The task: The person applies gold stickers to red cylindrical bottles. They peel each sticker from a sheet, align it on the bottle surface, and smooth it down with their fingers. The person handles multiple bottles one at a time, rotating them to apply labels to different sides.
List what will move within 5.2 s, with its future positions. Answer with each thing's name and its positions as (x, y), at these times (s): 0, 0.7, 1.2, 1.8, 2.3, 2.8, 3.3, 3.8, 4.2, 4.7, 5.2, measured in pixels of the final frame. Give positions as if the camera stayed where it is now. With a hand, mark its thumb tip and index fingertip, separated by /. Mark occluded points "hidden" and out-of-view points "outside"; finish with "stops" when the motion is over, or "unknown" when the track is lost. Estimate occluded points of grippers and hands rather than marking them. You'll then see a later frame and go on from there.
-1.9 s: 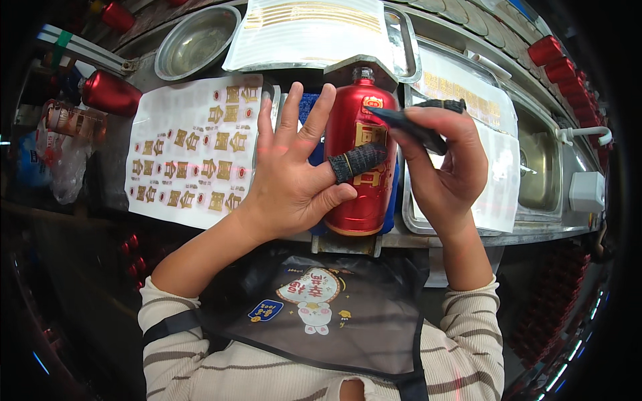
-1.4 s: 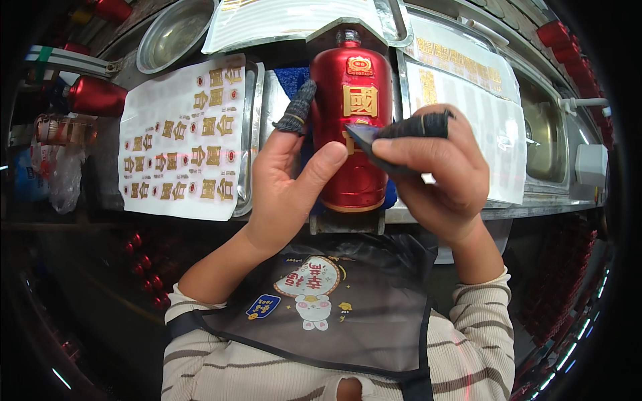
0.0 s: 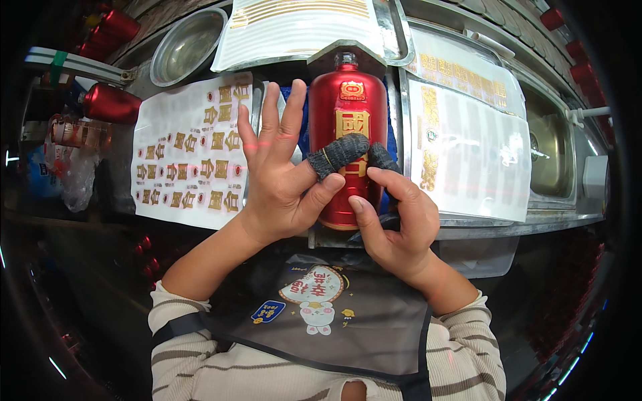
dark blue scraper card: hidden hidden (391, 219) (397, 102) (411, 159) (451, 197) (517, 203) (530, 201) (499, 215) (421, 241) (414, 233)
gold patterned band sticker with green emblem: (430, 137) (430, 137) (430, 137) (430, 137) (430, 137) (430, 137) (499, 147) (518, 161) (450, 248) (340, 217) (349, 204)
left hand: (341, 177)/(338, 154) (337, 140)/(323, 127) (344, 108)/(323, 105) (331, 215)/(334, 181) (343, 145)/(336, 125) (304, 150)/(297, 111) (276, 142)/(280, 118) (262, 149)/(259, 110) (441, 203)/(451, 167) (296, 192)/(285, 149) (304, 175)/(298, 164)
right hand: (356, 197)/(372, 171) (356, 196)/(376, 171) (355, 196)/(374, 172) (388, 102)/(386, 70) (404, 149)/(418, 139) (450, 164)/(442, 158) (519, 166)/(523, 156) (536, 161)/(539, 163) (537, 225)/(549, 222) (411, 189)/(419, 189) (404, 181)/(411, 182)

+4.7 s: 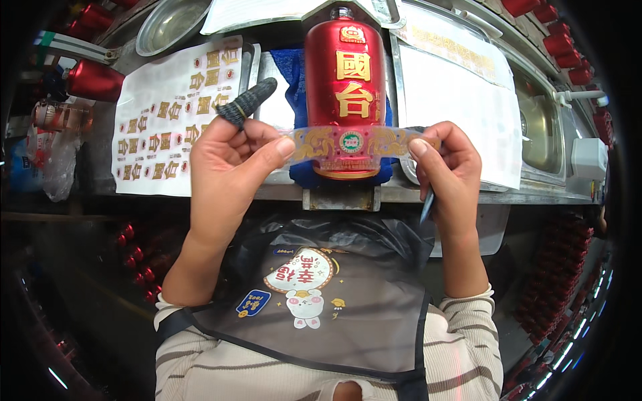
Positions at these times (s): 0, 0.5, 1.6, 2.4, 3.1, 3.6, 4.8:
dark blue scraper card: (427, 204) (418, 197) (406, 193) (396, 204) (384, 201) (399, 196) (401, 212)
left hand: (288, 146)/(276, 102) (297, 132)/(289, 121) (302, 130)/(295, 125) (338, 145)/(310, 83) (330, 138)/(310, 87) (354, 140)/(325, 100) (330, 154)/(307, 94)
right hand: (412, 146)/(420, 147) (404, 141)/(410, 143) (393, 138)/(399, 139) (365, 157)/(390, 110) (352, 147)/(388, 109) (376, 134)/(388, 103) (377, 157)/(390, 104)

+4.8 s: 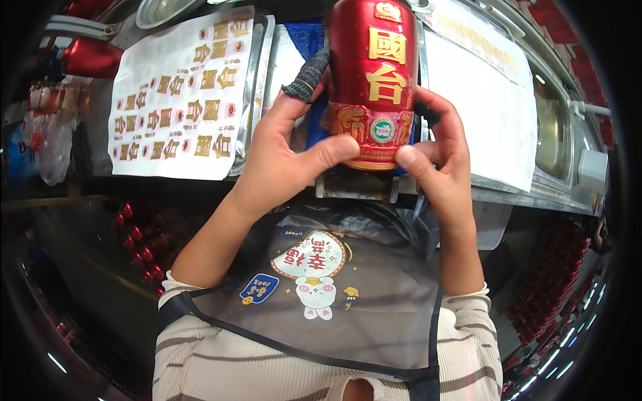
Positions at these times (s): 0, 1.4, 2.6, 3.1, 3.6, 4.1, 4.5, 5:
dark blue scraper card: (419, 208) (420, 205) (439, 184) (446, 148) (425, 147) (431, 181) (402, 182) (396, 181)
left hand: (351, 139)/(328, 71) (348, 120)/(331, 69) (357, 147)/(333, 76) (356, 149)/(329, 75) (389, 121)/(358, 79) (357, 122)/(334, 71) (362, 126)/(340, 76) (381, 112)/(358, 84)
right hand: (400, 147)/(416, 92) (405, 145)/(417, 95) (435, 128)/(437, 103) (432, 133)/(450, 118) (423, 145)/(443, 129) (422, 134)/(431, 124) (387, 126)/(415, 114) (389, 121)/(413, 111)

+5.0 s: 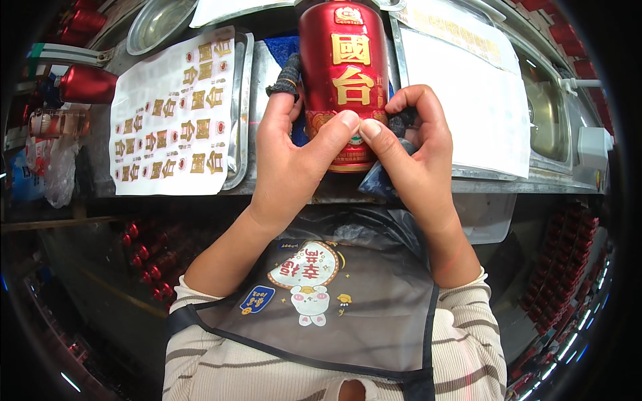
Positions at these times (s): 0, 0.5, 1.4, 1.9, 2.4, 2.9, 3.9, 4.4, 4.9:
dark blue scraper card: (380, 180) (412, 153) (416, 164) (417, 206) (419, 152) (383, 160) (348, 200) (383, 183) (411, 113)
gold patterned band sticker with green emblem: (353, 133) (354, 131) (344, 135) (364, 129) (368, 130) (366, 124) (366, 133) (367, 133) (350, 131)
left hand: (355, 115)/(333, 90) (351, 166)/(341, 132) (351, 164)/(321, 99) (361, 169)/(324, 72) (356, 127)/(308, 62) (356, 132)/(323, 71) (301, 171)/(300, 94) (348, 170)/(352, 108) (346, 180)/(323, 97)
right hand: (365, 122)/(390, 109) (418, 144)/(420, 114) (414, 151)/(414, 111) (417, 200)/(409, 167) (413, 145)/(437, 125) (372, 161)/(381, 143) (382, 191)/(368, 187) (380, 186)/(398, 173) (394, 131)/(402, 112)

